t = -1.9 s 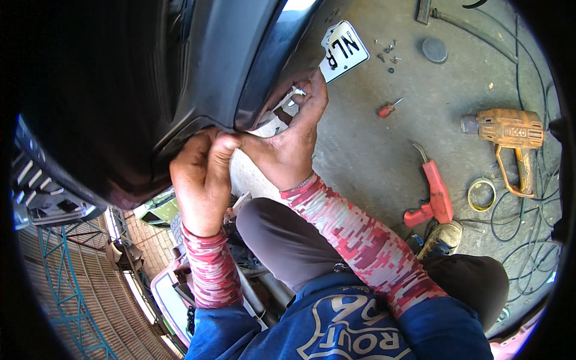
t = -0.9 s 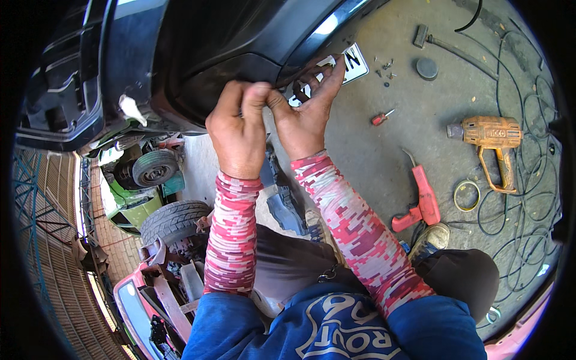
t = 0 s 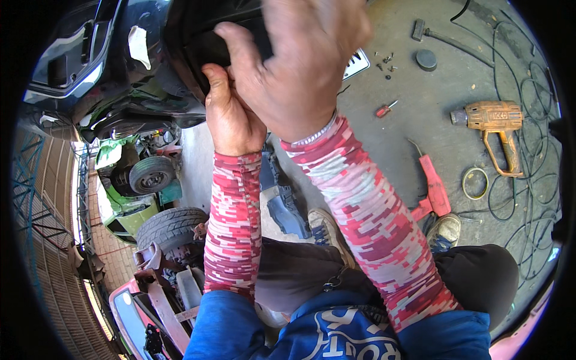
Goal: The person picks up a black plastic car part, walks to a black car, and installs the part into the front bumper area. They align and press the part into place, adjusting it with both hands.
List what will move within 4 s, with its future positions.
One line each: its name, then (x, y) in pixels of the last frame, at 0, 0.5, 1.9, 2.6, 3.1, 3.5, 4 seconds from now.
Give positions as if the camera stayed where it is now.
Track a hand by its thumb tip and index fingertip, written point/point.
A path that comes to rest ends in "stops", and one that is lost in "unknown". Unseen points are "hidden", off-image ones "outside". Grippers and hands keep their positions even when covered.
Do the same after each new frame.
black plastic fog light cover: (220, 47) (226, 59) (276, 77) (256, 68) (232, 75) (237, 70) (248, 69)
left hand: (199, 67)/(244, 57) (214, 64)/(251, 73) (238, 94)/(251, 77) (226, 93)/(240, 84) (226, 101)/(238, 97) (214, 102)/(228, 98) (213, 111)/(224, 102)
right hand: (245, 9)/outside (235, 38)/(241, 26) (260, 59)/(254, 17) (254, 87)/(281, 90) (240, 85)/(253, 96) (238, 83)/(259, 86) (242, 82)/(261, 76)

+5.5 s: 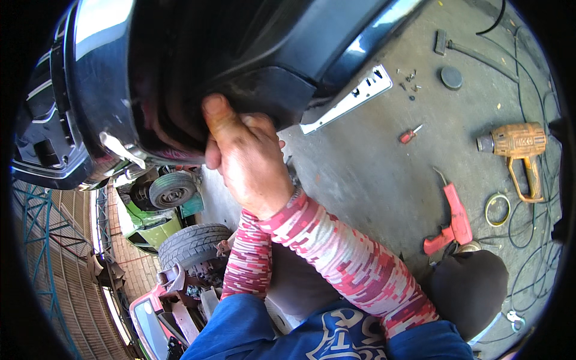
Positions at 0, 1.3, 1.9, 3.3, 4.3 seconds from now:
black plastic fog light cover: (263, 97) (253, 113) (258, 100) (276, 102) (264, 114)
left hand: (263, 153)/(278, 149) (235, 127)/(275, 133) (234, 113)/(291, 111) (249, 114)/(281, 116) (274, 137)/(256, 99)
right hand: (216, 89)/(218, 164) (253, 119)/(266, 126) (279, 124)/(277, 78) (289, 102)/(373, 76) (316, 137)/(317, 97)

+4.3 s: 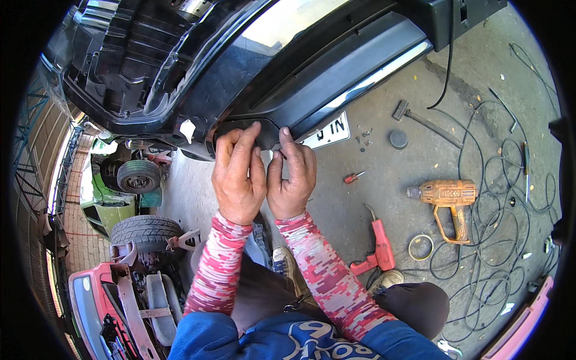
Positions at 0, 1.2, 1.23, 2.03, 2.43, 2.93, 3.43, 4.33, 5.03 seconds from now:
black plastic fog light cover: (252, 131) (239, 131) (240, 131) (245, 138) (243, 126) (248, 138) (264, 136) (226, 142) (249, 131)
left hand: (254, 146)/(251, 121) (274, 149)/(278, 125) (273, 152)/(276, 125) (227, 156)/(226, 132) (237, 162)/(236, 165) (245, 155)/(250, 160) (248, 150)/(256, 149) (233, 153)/(246, 156) (253, 134)/(275, 155)
right hand: (278, 155)/(285, 130) (276, 146)/(283, 135) (275, 147)/(284, 134) (271, 149)/(278, 140) (270, 136)/(279, 128) (275, 145)/(283, 134) (283, 145)/(291, 143) (261, 151)/(270, 145) (264, 127)/(350, 110)

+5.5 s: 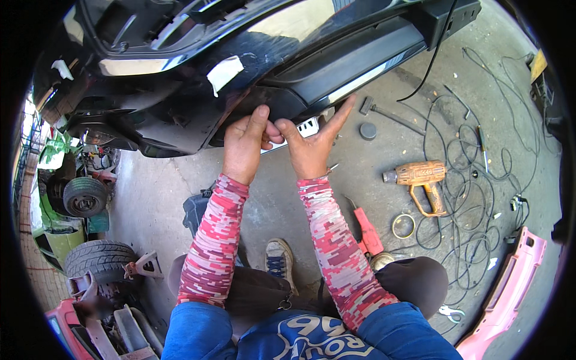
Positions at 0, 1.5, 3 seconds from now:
left hand: (259, 107)/(273, 133) (263, 143)/(278, 145) (279, 121)/(300, 124)
right hand: (278, 117)/(354, 99) (322, 138)/(387, 96) outside

